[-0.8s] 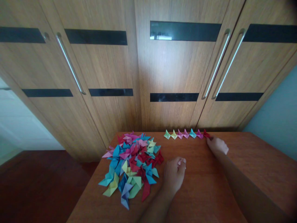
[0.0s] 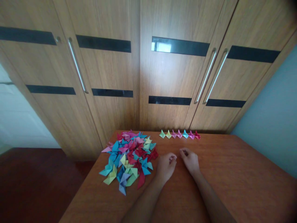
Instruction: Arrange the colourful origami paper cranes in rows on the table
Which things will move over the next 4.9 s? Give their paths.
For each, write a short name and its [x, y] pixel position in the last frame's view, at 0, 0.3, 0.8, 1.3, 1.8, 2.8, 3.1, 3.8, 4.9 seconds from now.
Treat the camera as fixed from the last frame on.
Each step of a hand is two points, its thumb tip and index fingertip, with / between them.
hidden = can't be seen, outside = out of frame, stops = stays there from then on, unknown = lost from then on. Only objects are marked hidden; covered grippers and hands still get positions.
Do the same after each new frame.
blue paper crane: [145, 165] [145, 165] [145, 163] [144, 161] [159, 156] [198, 139] [207, 132] [203, 135] [203, 135]
left hand: [174, 159]/[178, 158] [174, 162]/[179, 160] [149, 178]/[151, 171] [146, 171]/[148, 168] [158, 161]/[160, 157] [176, 167]/[180, 167] stops
right hand: [181, 150]/[180, 153] [181, 149]/[180, 153] [180, 150]/[179, 154] [180, 151]/[179, 154] [176, 152]/[175, 154] [201, 142]/[201, 145] [208, 136]/[209, 138] [204, 138]/[207, 140] [204, 139]/[207, 140]

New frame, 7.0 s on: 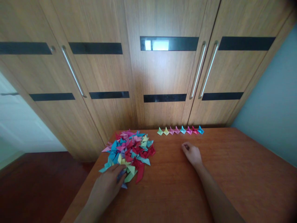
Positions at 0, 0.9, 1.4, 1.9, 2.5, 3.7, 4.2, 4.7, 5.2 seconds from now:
lavender paper crane: [123, 179] [172, 154] [183, 141] [210, 125] hidden [206, 130] stops
left hand: [125, 173]/[127, 169] [167, 151]/[167, 154] [174, 155]/[175, 156] [174, 156]/[175, 162] [174, 155]/[174, 163] [173, 155]/[174, 163] [173, 155]/[175, 161] [173, 158]/[177, 161] [138, 145]/[141, 144]
right hand: [184, 146]/[182, 147] [182, 146]/[177, 145] [189, 141]/[188, 144] [211, 127]/[213, 128] unknown

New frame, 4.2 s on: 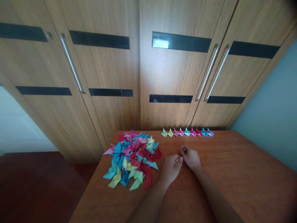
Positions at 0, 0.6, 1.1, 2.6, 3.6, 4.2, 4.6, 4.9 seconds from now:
red paper crane: [143, 153] [143, 153] hidden [176, 162] [212, 138] stops
left hand: [182, 159]/[184, 164] [183, 161]/[186, 164] [146, 147]/[149, 146] [172, 164]/[174, 160] [177, 170]/[180, 176] [179, 172]/[180, 179] stops
right hand: [182, 150]/[182, 150] [183, 150]/[182, 150] [183, 150]/[181, 151] [181, 163]/[179, 161] [212, 140]/[215, 142] [211, 139]/[215, 141] [211, 140]/[214, 142] [216, 140]/[217, 143]

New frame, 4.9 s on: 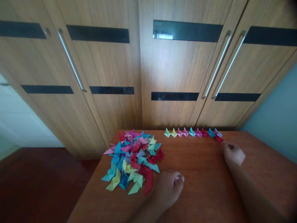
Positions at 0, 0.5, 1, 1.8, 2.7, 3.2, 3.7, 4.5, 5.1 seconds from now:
bright pink paper crane: [126, 149] [126, 149] [129, 147] [135, 143] [173, 160] [212, 138] [215, 140] stops
left hand: [183, 178]/[184, 185] [182, 179]/[186, 183] [141, 145]/[141, 142] [138, 144]/[138, 141] [167, 162]/[170, 159] [178, 180]/[184, 175] [178, 181]/[184, 181] [178, 182]/[185, 183] [180, 182]/[186, 183]
right hand: [224, 142]/[225, 145] [189, 148]/[188, 151] [184, 152]/[184, 156] [182, 152]/[183, 156] [179, 160]/[177, 159] [219, 143]/[217, 142] [218, 145]/[220, 146] [214, 141]/[218, 143] [210, 142]/[214, 144]

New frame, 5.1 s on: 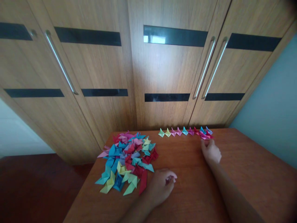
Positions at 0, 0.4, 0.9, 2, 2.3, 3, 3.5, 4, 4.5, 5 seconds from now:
yellow paper crane: [147, 141] [147, 141] [147, 141] [154, 134] [172, 149] [183, 148] [201, 132] [197, 136] stops
left hand: [173, 180]/[178, 180] [168, 171]/[173, 170] [149, 140]/[146, 138] [151, 136]/[151, 136] [163, 152]/[167, 150] [170, 164]/[175, 158] [171, 167]/[177, 166] [172, 170]/[179, 170] [173, 169]/[179, 171] [172, 168]/[178, 167]
right hand: [202, 140]/[206, 142] [180, 152]/[180, 153] [181, 151]/[180, 153] [182, 151]/[180, 153] [183, 150]/[180, 148] [189, 149]/[187, 148] [205, 136]/[204, 137] [201, 140]/[201, 139] [200, 140]/[202, 139] [183, 149]/[183, 147]

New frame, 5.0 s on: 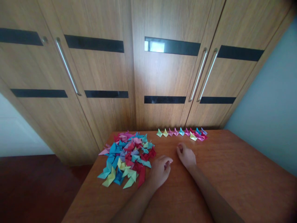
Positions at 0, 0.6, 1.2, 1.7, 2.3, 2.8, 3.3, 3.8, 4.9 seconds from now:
crimson paper crane: [129, 162] [129, 162] [129, 162] [129, 162] [129, 162] [129, 162] [130, 158] [131, 154] [175, 153]
left hand: [168, 164]/[174, 163] [133, 155]/[135, 151] [127, 158]/[126, 157] [129, 162]/[128, 158] [126, 165]/[126, 158] [125, 166]/[124, 160] [126, 163]/[124, 157] [123, 158]/[124, 155] [169, 155]/[168, 153]
right hand: [179, 148]/[179, 146] [178, 150]/[177, 151] [178, 150]/[177, 151] [177, 150]/[176, 152] [178, 150]/[176, 152] [178, 151]/[176, 152] [177, 150]/[176, 152] [177, 150]/[176, 152] [176, 151]/[175, 150]

